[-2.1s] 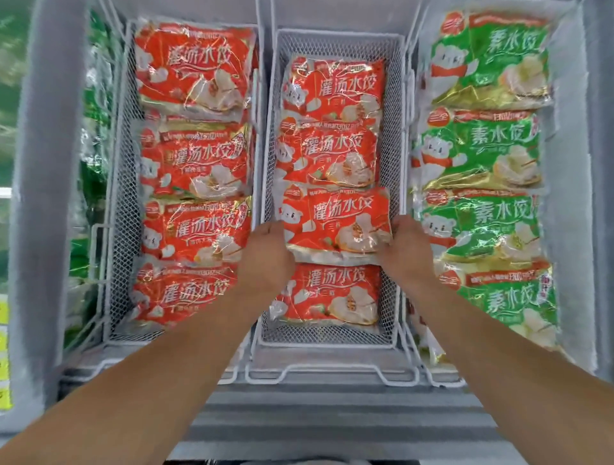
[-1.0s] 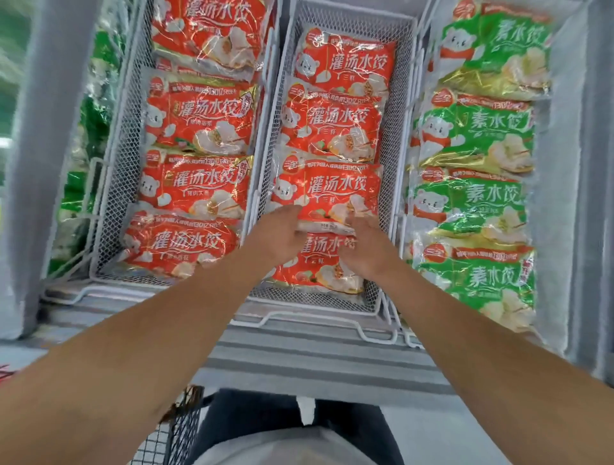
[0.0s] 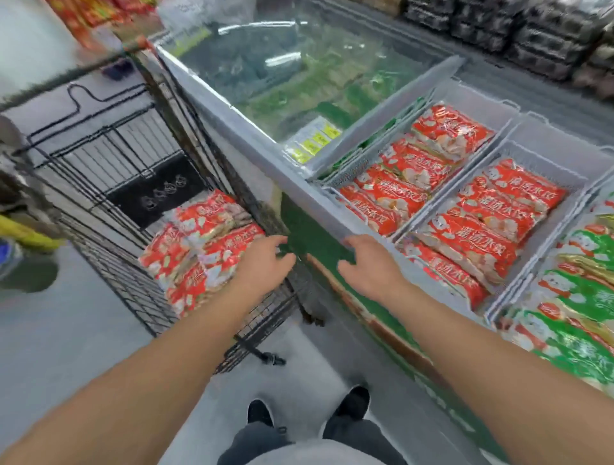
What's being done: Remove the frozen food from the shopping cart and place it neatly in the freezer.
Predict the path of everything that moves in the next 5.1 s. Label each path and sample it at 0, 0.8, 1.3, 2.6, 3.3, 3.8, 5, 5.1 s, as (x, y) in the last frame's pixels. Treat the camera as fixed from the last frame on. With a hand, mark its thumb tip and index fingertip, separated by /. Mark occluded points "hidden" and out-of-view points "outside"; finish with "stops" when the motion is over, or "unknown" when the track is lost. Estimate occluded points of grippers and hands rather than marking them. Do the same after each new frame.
red dumpling bag: (230, 251) (230, 251) (230, 251) (220, 257) (225, 241) (291, 247) (507, 267) (509, 247)
left hand: (292, 253)/(287, 237) (162, 278)/(160, 270) (190, 261)/(188, 262) (180, 259)/(183, 263) (172, 234)/(169, 238) (219, 233)/(216, 240) (468, 225)/(460, 228) (474, 208)/(467, 213)
right hand: (340, 262)/(342, 243) (222, 278)/(232, 268) (230, 261)/(240, 258) (245, 247)/(245, 251) (273, 242)/(265, 247) (351, 277)/(337, 280) (601, 310)/(589, 306) (598, 282)/(585, 278)

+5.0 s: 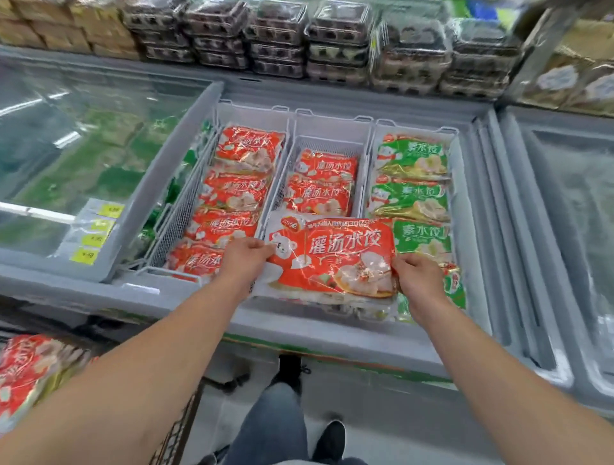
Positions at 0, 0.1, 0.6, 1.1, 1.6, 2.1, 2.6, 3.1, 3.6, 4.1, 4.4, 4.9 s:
red dumpling bag: (328, 259) (324, 239) (316, 192) stops
left hand: (275, 245)/(271, 252) (276, 224)/(274, 231) (280, 177)/(280, 181) (292, 188)/(293, 174) (297, 228)/(299, 212) (297, 208)/(294, 204) (279, 213)/(269, 199) (195, 301)/(177, 273) outside outside outside outside
right hand: (393, 261)/(384, 265) (384, 238)/(375, 241) (355, 186)/(348, 191) (337, 190)/(342, 185) (331, 220)/(333, 199) (325, 217)/(333, 205) (323, 236)/(331, 220) (264, 307)/(269, 269) outside/(11, 460) outside outside/(5, 456) (33, 433)/(54, 413)

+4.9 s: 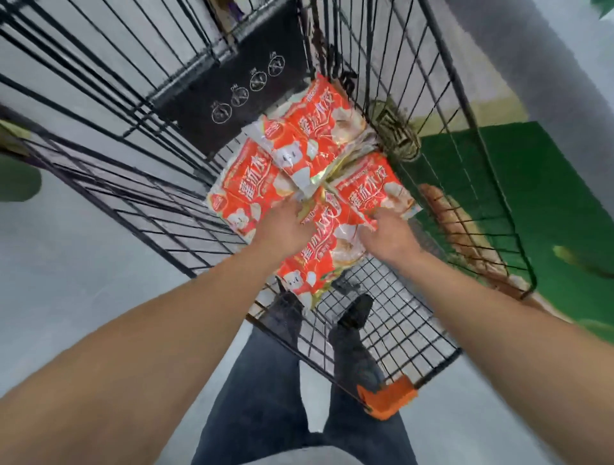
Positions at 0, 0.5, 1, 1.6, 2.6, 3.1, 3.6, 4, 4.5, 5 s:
red dumpling bag with gold trim: (321, 244) (332, 242) (353, 248) (381, 246) outside outside outside outside outside outside
left hand: (313, 219)/(303, 204) (309, 217)/(301, 216) (306, 252)/(303, 252) (328, 222)/(323, 238) outside outside outside outside outside outside
right hand: (360, 228)/(367, 215) (359, 209)/(362, 215) (402, 245)/(403, 246) (441, 268)/(439, 269) outside outside outside outside outside outside

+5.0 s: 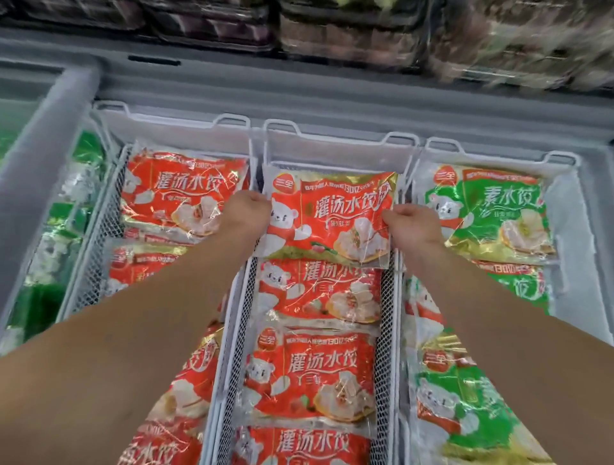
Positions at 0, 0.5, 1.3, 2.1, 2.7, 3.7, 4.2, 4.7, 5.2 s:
left hand: (264, 206)/(271, 203) (303, 255)/(299, 215) (252, 429)/(235, 357) unknown
right hand: (383, 216)/(379, 223) (342, 266)/(350, 225) (351, 455)/(366, 387) outside unknown

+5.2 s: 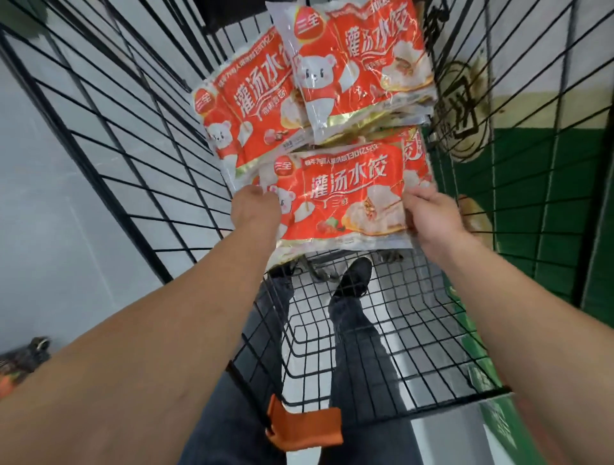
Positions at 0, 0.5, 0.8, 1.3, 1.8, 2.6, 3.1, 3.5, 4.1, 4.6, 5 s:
red dumpling bag: (336, 199) (362, 229) (450, 324) outside outside outside outside outside outside outside outside
left hand: (271, 189)/(270, 195) (290, 183)/(284, 178) (385, 274)/(368, 247) outside outside outside outside outside outside outside outside
right hand: (397, 196)/(391, 194) (460, 271)/(445, 282) (590, 440)/(561, 432) outside outside outside outside outside outside outside outside

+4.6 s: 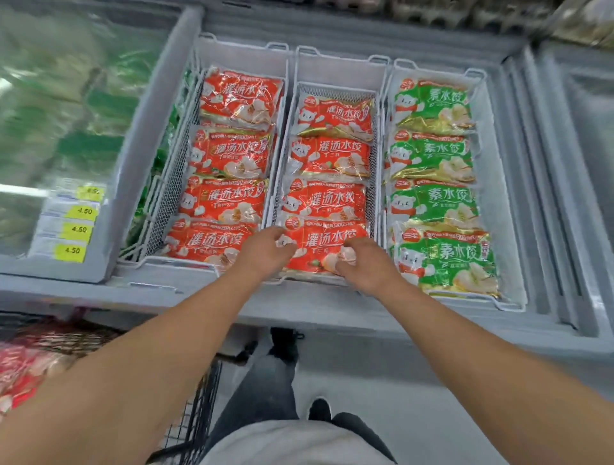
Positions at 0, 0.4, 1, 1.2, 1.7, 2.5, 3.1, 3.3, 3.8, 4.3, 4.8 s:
red dumpling bag: hidden (65, 461) (65, 461) (65, 461) (65, 461) (77, 449) (126, 408) (125, 410) (96, 430) outside outside
left hand: (295, 243)/(284, 229) (264, 328)/(243, 296) outside outside outside (57, 459)/(62, 446) outside/(71, 458) (72, 457)/(79, 457) outside outside outside
right hand: (336, 262)/(344, 246) (333, 331)/(337, 299) outside/(145, 419) outside/(63, 451) outside (100, 415)/(108, 397) (168, 370)/(174, 371) (167, 372)/(168, 375) (147, 387)/(141, 397) (126, 444)/(123, 461) outside

